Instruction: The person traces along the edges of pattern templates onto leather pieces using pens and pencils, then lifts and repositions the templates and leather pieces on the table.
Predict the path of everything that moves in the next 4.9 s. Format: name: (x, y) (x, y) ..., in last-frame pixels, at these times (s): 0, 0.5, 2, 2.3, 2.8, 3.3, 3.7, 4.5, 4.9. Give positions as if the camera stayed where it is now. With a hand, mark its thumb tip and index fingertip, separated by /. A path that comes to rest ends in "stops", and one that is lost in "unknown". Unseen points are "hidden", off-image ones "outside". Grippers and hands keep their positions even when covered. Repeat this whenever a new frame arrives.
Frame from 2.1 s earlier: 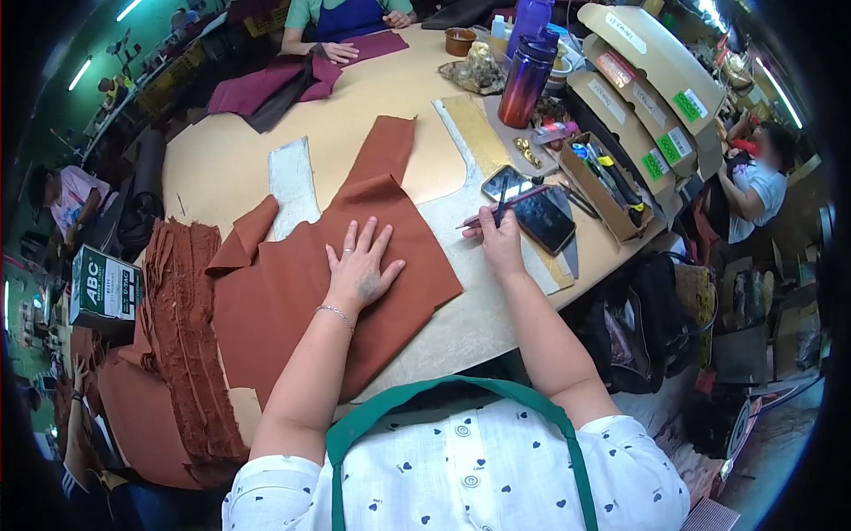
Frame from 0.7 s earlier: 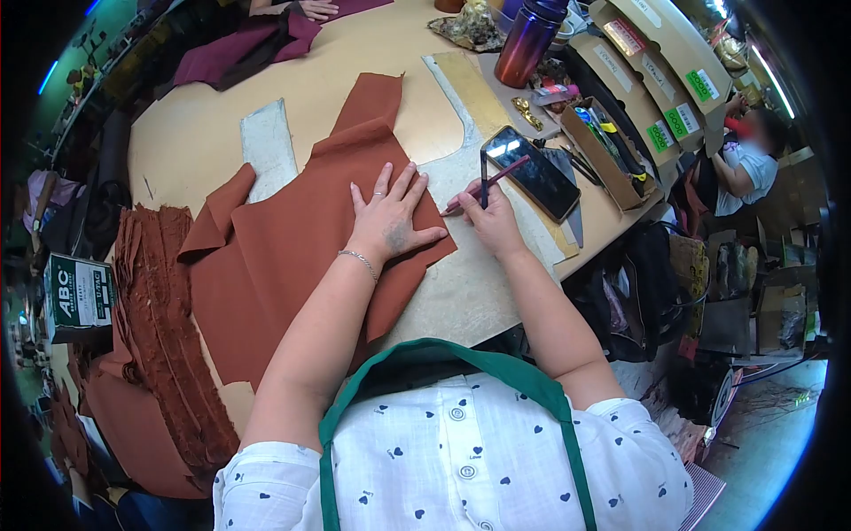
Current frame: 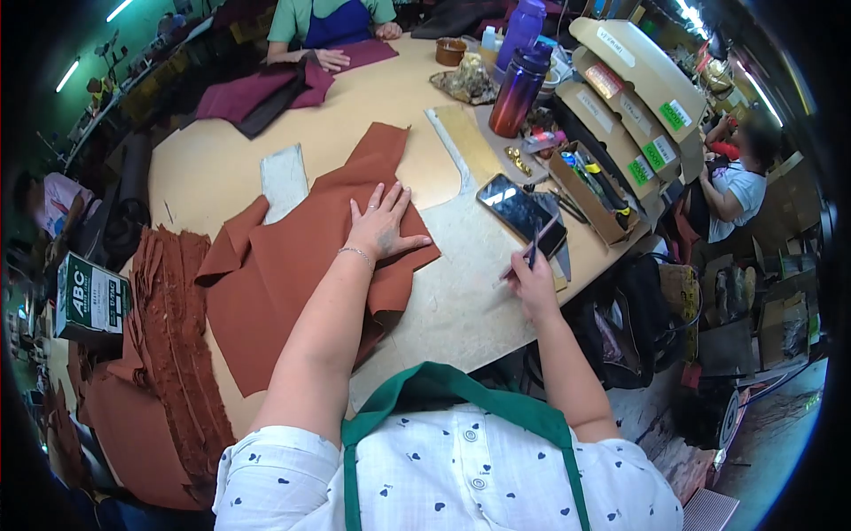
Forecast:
rust-brown U-shaped leather piece: (319, 259) hidden hidden hidden hidden (340, 283) (345, 280) (347, 275) (346, 297)
maroon pencil: (532, 246) (541, 267) (574, 258) (569, 261) (566, 264) (568, 267) (594, 214) (583, 223) (579, 230)
dark blue pen: (535, 244) (544, 276) (547, 269) (545, 270) (546, 270) (546, 271) (572, 237) (582, 235) (581, 231)
right hand: (512, 253)/(514, 259) (530, 271)/(527, 279) (541, 272)/(530, 277) (540, 272)/(530, 277) (539, 272)/(529, 277) (539, 273)/(529, 278) (556, 243)/(558, 241) (579, 240)/(583, 242) (583, 241)/(591, 230)

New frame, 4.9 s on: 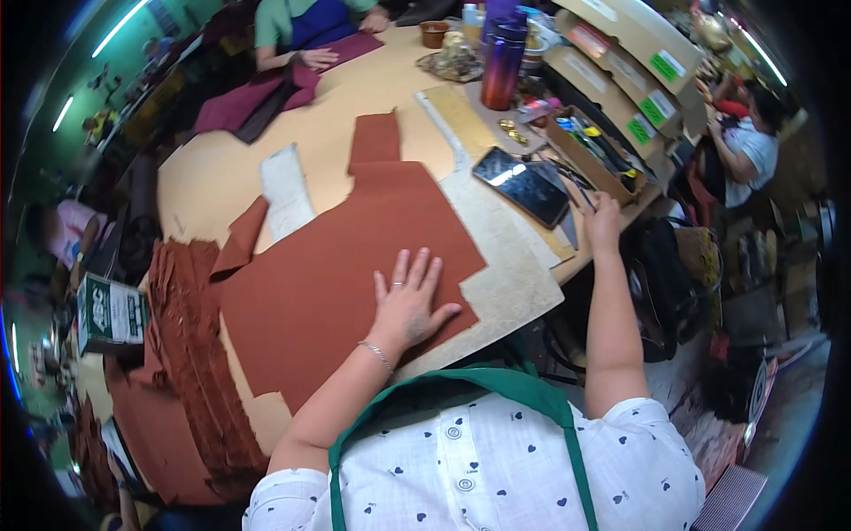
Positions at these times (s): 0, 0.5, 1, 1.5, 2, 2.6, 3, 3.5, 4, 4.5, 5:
rust-brown U-shaped leather piece: (352, 285) (362, 298) (373, 285) (376, 294) (376, 294) (364, 301) (376, 289) (366, 278) (354, 273) (344, 288) (344, 288)
grey pattern template with yellow taped edge: (432, 265) (432, 265) (432, 265) (432, 265) (422, 272) (502, 103) (567, 76) (608, 136) (603, 144) (604, 168) (399, 270)
black smartphone: (521, 187) (521, 187) (515, 175) (584, 122) (584, 135) stops
left hand: (456, 308)/(436, 261) (269, 249)/(257, 242) (259, 254)/(241, 247) (269, 258)/(251, 245) (298, 280)/(269, 256) (359, 341)/(334, 296) (405, 164)/(401, 152) (435, 201)/(405, 163) (451, 258)/(424, 213) (453, 279)/(423, 236) (209, 298)/(234, 279)
right hand: (588, 207)/(595, 195) (442, 270)/(444, 243) (522, 203)/(530, 150) (561, 152)/(576, 128) (512, 201)/(525, 195) (606, 78)/(610, 71) (638, 106)/(651, 101) (696, 172)/(708, 162) (753, 234)/(760, 218) (759, 287)/(764, 261) (546, 207)/(545, 185)

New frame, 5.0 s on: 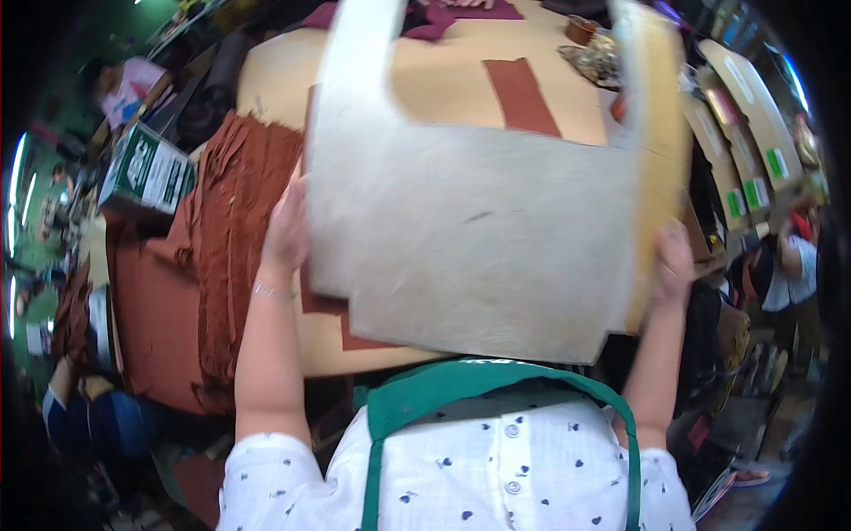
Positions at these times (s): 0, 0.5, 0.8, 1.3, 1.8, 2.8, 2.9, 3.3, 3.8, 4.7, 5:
grey pattern template with yellow taped edge: (479, 232) (436, 237) (438, 236) (450, 217) stops
left hand: (291, 181)/(324, 173) (319, 221)/(309, 206) (311, 263)/(287, 232) (323, 278)/(305, 251) (325, 232)/(309, 218) (326, 240)/(305, 212) stops
right hand: (661, 232)/(663, 213) (567, 188)/(579, 183) (580, 218)/(593, 199) (595, 251)/(606, 232) (586, 208)/(592, 197) stops

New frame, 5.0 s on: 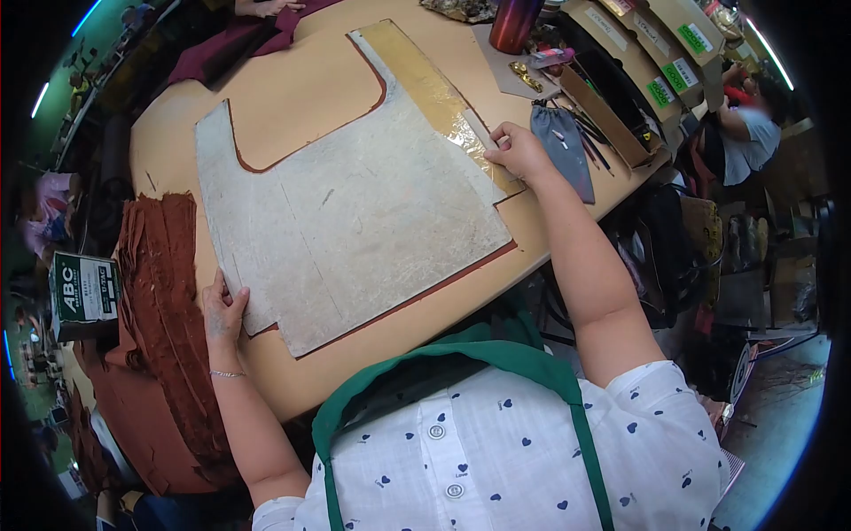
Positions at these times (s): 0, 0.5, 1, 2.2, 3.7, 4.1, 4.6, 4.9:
maroon pencil: (590, 146) (590, 146) (587, 136) (367, 330) (390, 308) (348, 331) (541, 218) (572, 213)
left hand: (246, 290)/(220, 268) (243, 291)/(212, 266) (241, 292)/(220, 275) (337, 296)/(310, 259) (340, 313)/(313, 264) (334, 314)/(312, 265) (341, 315)/(316, 263) (347, 310)/(328, 262)
right hand: (485, 159)/(493, 142) (493, 156)/(501, 142) (588, 151)/(589, 145) (340, 345)/(347, 337) (360, 327)/(369, 320) (321, 352)/(328, 343) (505, 235)/(512, 235) (541, 220)/(549, 221)

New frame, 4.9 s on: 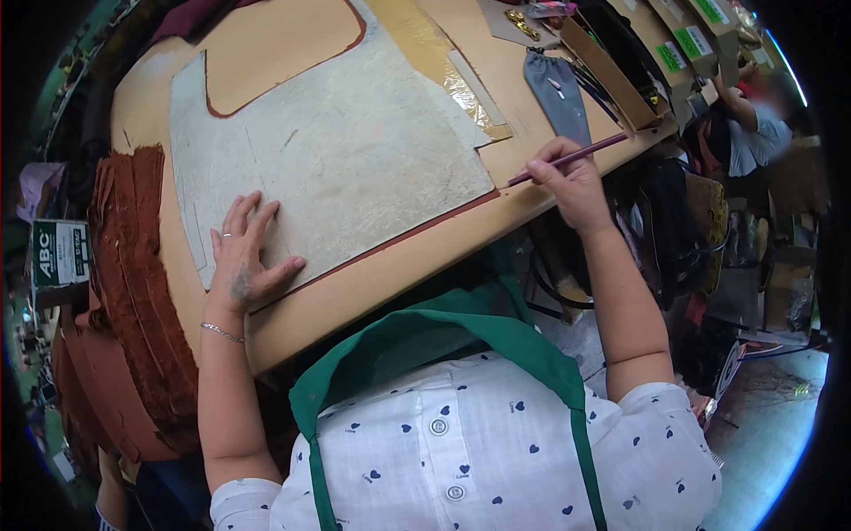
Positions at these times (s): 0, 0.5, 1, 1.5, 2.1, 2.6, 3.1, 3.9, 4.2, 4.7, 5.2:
maroon pencil: (566, 159) (578, 160) (374, 188) (214, 264) (226, 250) (214, 256) (219, 142) (207, 75) (238, 9) (183, 39) (188, 35)
left hand: (302, 260)/(284, 206) (446, 228)/(453, 201) (203, 253)/(190, 235) (203, 272)/(181, 246) unknown
right hand: (528, 164)/(538, 167) (541, 153)/(546, 159) (338, 208)/(339, 199) (202, 288)/(207, 281) (212, 279)/(218, 273) (201, 281)/(207, 274) (208, 169)/(222, 166) (189, 99)/(202, 97) (221, 25)/(230, 27) (171, 57)/(177, 54) (178, 55)/(184, 51)

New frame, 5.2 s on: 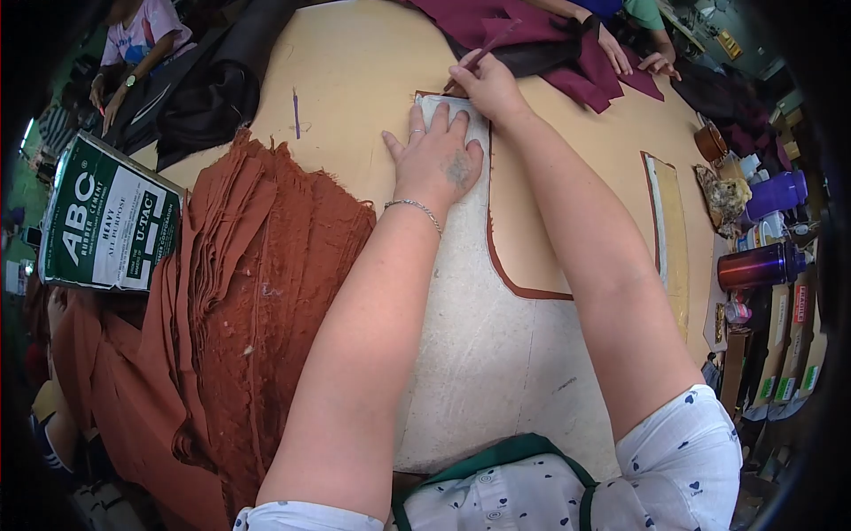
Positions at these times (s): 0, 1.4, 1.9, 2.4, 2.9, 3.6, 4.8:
maroon pencil: (481, 56) (537, 97) (535, 185) (556, 278) (676, 285) (681, 141) (548, 215)
right hand: (449, 69)/(456, 69) (501, 98)/(508, 98) (499, 179)/(507, 176) (514, 282)/(523, 276) (645, 291)/(645, 290) (661, 143)/(660, 145) (506, 209)/(513, 210)

